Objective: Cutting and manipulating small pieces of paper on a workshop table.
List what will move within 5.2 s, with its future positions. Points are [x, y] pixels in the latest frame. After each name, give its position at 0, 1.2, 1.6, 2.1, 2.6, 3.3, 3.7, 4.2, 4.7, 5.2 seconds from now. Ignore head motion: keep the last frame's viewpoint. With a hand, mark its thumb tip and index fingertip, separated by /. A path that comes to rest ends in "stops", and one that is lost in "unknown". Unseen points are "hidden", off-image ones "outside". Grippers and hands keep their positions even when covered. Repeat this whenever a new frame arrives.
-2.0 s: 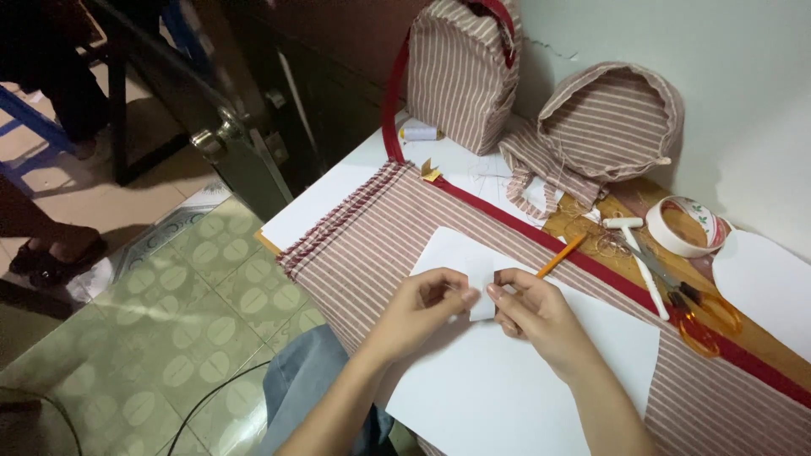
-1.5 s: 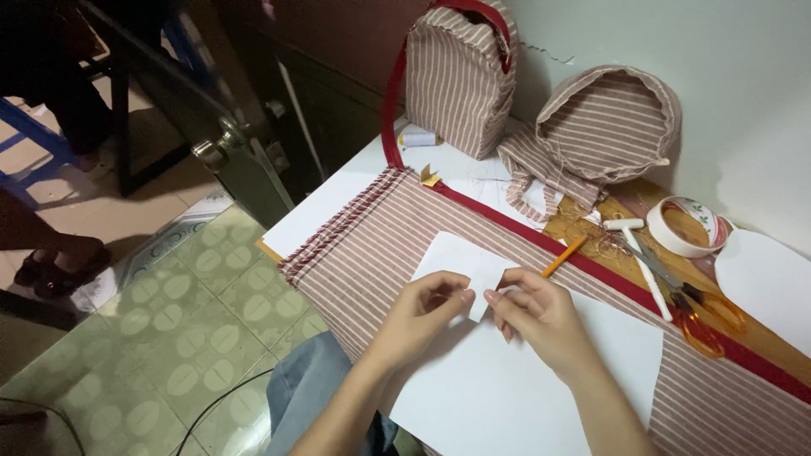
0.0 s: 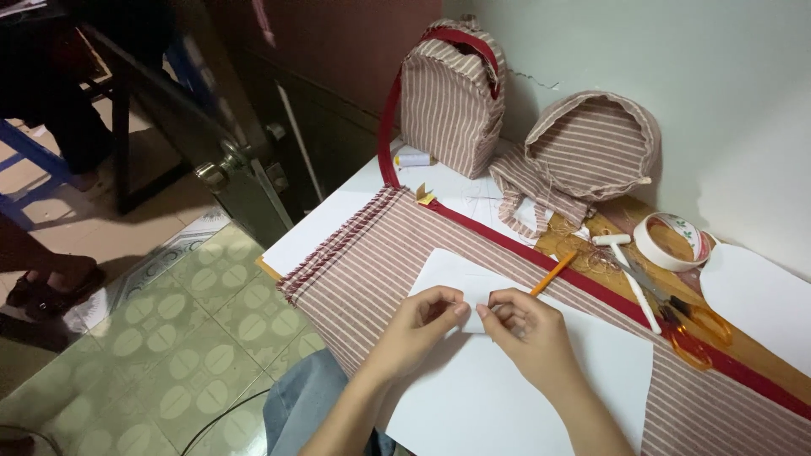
left hand: [466, 305]/[472, 310] [468, 306]/[468, 310] [466, 307]/[463, 313] [469, 311]/[461, 318] [476, 315]/[470, 319] [477, 323]/[475, 312] [467, 314]/[461, 291] [452, 299]/[459, 265] [473, 322]/[473, 284] [464, 307]/[468, 282]
right hand: [479, 315]/[485, 314] [483, 311]/[485, 313] [481, 313]/[484, 317] [482, 314]/[483, 317] [487, 315]/[489, 314] [491, 311]/[493, 278] [499, 309]/[503, 271] [484, 320]/[480, 308] [486, 316]/[490, 297] [486, 317]/[488, 293]

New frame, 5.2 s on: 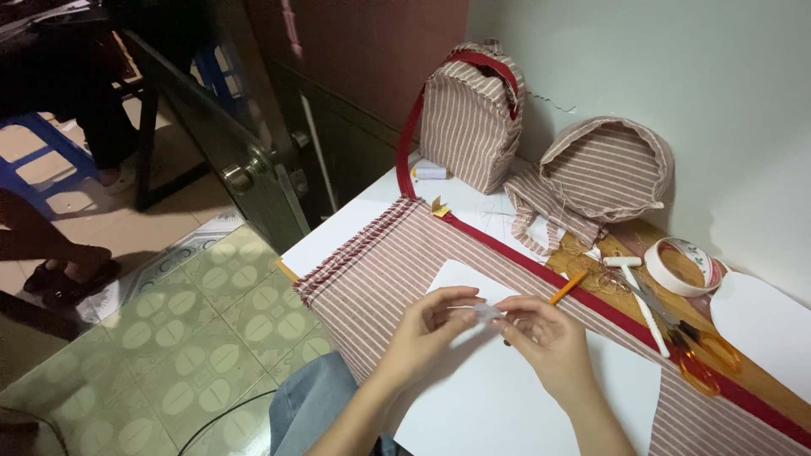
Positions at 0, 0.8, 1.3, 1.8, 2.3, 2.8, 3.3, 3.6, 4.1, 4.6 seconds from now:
right hand: [495, 330]/[498, 306] [490, 334]/[503, 287] [492, 330]/[505, 284] [483, 335]/[504, 280] [486, 322]/[493, 287] [483, 329]/[495, 283] [492, 321]/[495, 295] [491, 328]/[490, 295] [489, 328]/[492, 293] [474, 340]/[484, 293]

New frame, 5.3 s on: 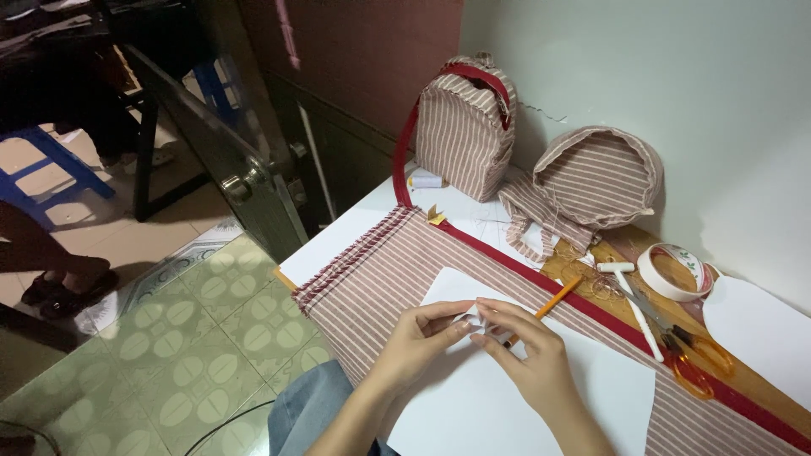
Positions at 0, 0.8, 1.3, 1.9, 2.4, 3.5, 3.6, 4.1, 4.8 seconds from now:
right hand: [476, 342]/[475, 310] [472, 343]/[481, 296] [485, 338]/[480, 306] [485, 336]/[481, 301] [482, 342]/[478, 310] [486, 335]/[486, 316] stops

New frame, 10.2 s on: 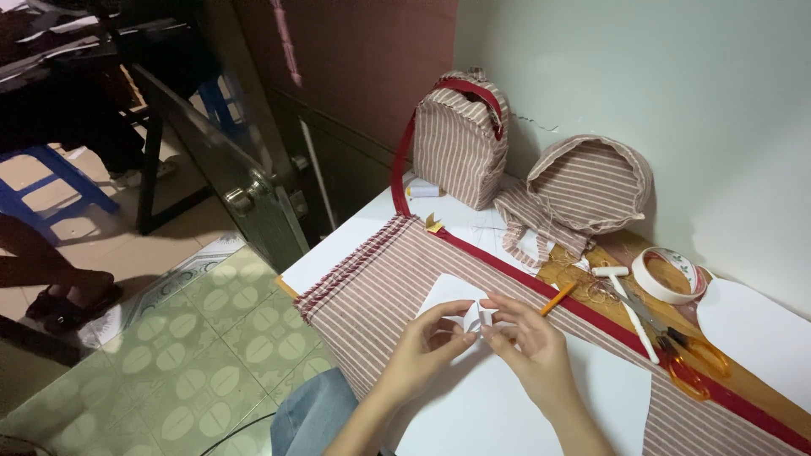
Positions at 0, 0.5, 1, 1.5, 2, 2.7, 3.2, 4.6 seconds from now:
right hand: [486, 334]/[489, 295] [482, 337]/[487, 295] [480, 336]/[490, 296] [480, 336]/[492, 294] [481, 338]/[493, 297] [480, 339]/[492, 299] [480, 340]/[490, 296] [489, 336]/[512, 304]

